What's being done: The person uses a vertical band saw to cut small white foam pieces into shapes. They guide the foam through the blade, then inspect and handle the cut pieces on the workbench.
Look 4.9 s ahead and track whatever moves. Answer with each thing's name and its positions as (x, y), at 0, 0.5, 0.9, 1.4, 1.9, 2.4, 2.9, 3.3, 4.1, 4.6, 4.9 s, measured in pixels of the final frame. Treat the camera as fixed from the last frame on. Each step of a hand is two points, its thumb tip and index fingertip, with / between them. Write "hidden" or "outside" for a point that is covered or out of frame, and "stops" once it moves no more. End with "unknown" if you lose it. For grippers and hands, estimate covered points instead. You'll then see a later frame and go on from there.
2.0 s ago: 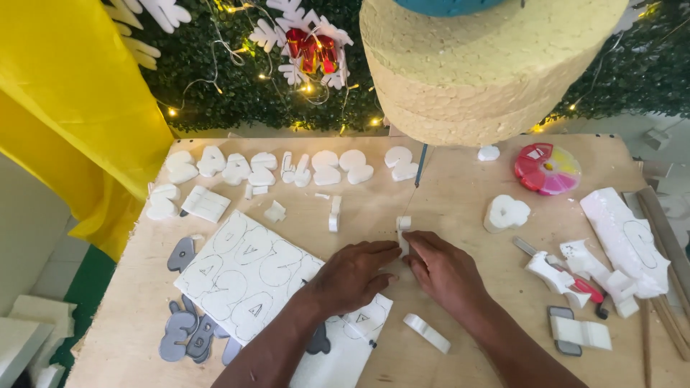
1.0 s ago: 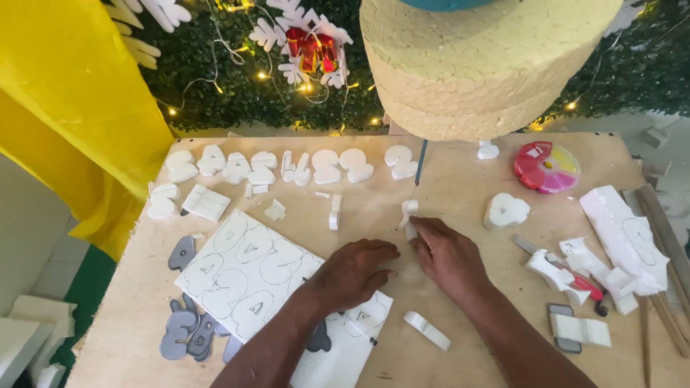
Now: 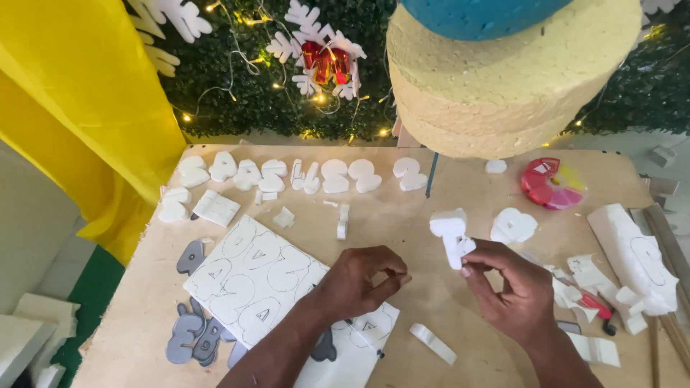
white foam letter T: (451, 235) (405, 258) (411, 269) (405, 266) (404, 271) (406, 263) stops
left hand: (404, 277)/(402, 279) (399, 265)/(397, 240) (407, 281)/(407, 254) (388, 261)/(406, 246) (386, 261)/(406, 237) (390, 263)/(404, 238) (400, 269)/(404, 239) (396, 265)/(402, 241) (388, 262)/(401, 241) stops
right hand: (467, 266)/(467, 257) (422, 292)/(420, 272) (431, 271)/(428, 273) (449, 284)/(459, 284) (412, 297)/(419, 286) (407, 290)/(415, 286) (408, 290)/(414, 287) (425, 275)/(419, 268) (410, 288)/(412, 265) stops

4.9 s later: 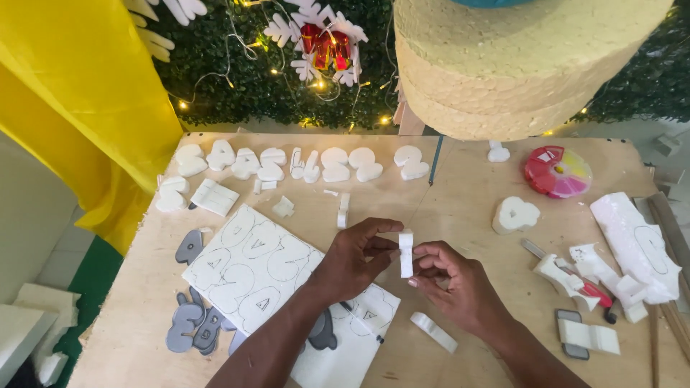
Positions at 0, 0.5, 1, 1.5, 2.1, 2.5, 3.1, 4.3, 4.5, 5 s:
white foam letter T: (406, 253) (407, 253) (408, 252) (416, 251) (425, 268) (419, 273) (417, 272) (411, 259) stops
left hand: (392, 254)/(402, 228) (390, 253)/(401, 227) (392, 252)/(398, 228) (395, 259)/(400, 232) (415, 296)/(405, 272) (419, 311)/(405, 279) (418, 310)/(415, 244) (414, 304)/(404, 227) (412, 293)/(408, 223) (408, 283)/(405, 226)
right hand: (411, 283)/(413, 257) (413, 279)/(415, 257) (421, 277)/(416, 257) (447, 262)/(438, 250) (460, 256)/(443, 245) (440, 273)/(429, 245) (424, 285)/(428, 242) (418, 290)/(426, 246) (417, 286)/(427, 246) (416, 288)/(432, 239)

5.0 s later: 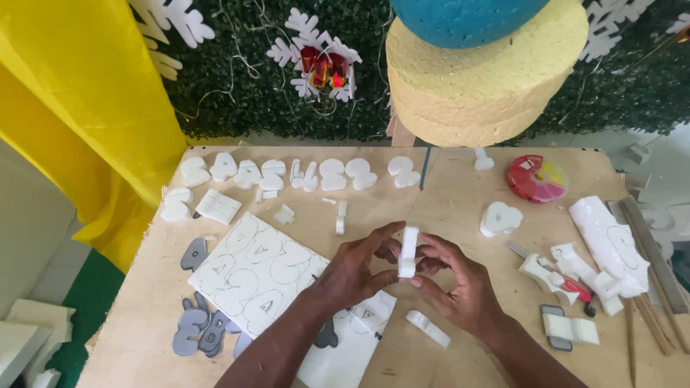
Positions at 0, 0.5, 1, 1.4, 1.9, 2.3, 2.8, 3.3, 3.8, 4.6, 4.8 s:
white foam letter T: (409, 251) (409, 252) (408, 252) (414, 250) (406, 247) (401, 256) (401, 255) (397, 255) (347, 207) (314, 184) (311, 190)
left hand: (403, 279)/(400, 225) (402, 278)/(401, 227) (402, 277)/(400, 227) (403, 274)/(410, 243) (385, 251)/(389, 235) (385, 247)/(397, 233) (393, 256)/(399, 230) (393, 256)/(394, 231) (343, 210)/(333, 189) (311, 196)/(307, 189) (312, 200)/(304, 195)
right hand: (411, 282)/(425, 237) (412, 281)/(425, 236) (410, 281)/(421, 240) (440, 254)/(446, 223) (427, 263)/(426, 245) (401, 283)/(416, 272) (399, 280)/(411, 270) (400, 282)/(410, 269) (419, 265)/(417, 262) (417, 277)/(416, 266) (417, 280)/(416, 270)

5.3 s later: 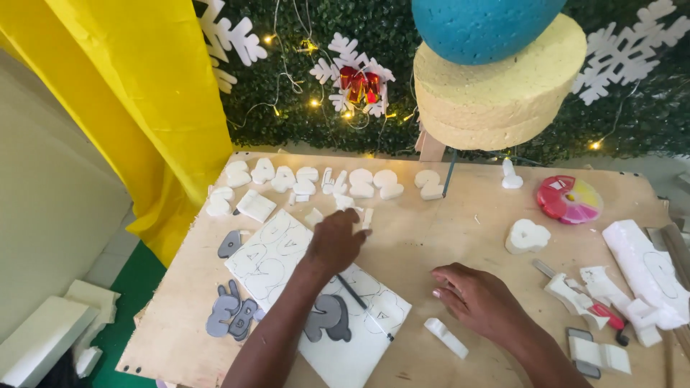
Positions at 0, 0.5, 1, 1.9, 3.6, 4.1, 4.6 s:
narrow white foam letter: (367, 219) (374, 225) (349, 208) hidden (334, 204) stops
left hand: (370, 230)/(356, 222) (356, 224)/(360, 214) (340, 198)/(360, 194) (329, 212)/(328, 191) unknown
right hand: (438, 292)/(436, 280) (438, 294)/(437, 281) (438, 296)/(434, 282) (438, 295)/(435, 283) (438, 279)/(431, 267) stops

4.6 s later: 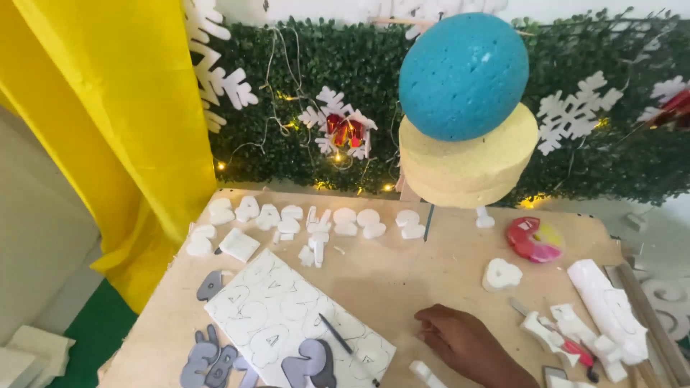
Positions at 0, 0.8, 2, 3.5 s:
white foam letter T: (427, 375) (426, 336) (351, 265) (243, 234)
right hand: (422, 333)/(419, 320) (430, 333)/(429, 319) (418, 346)/(415, 329) (414, 350)/(412, 340)

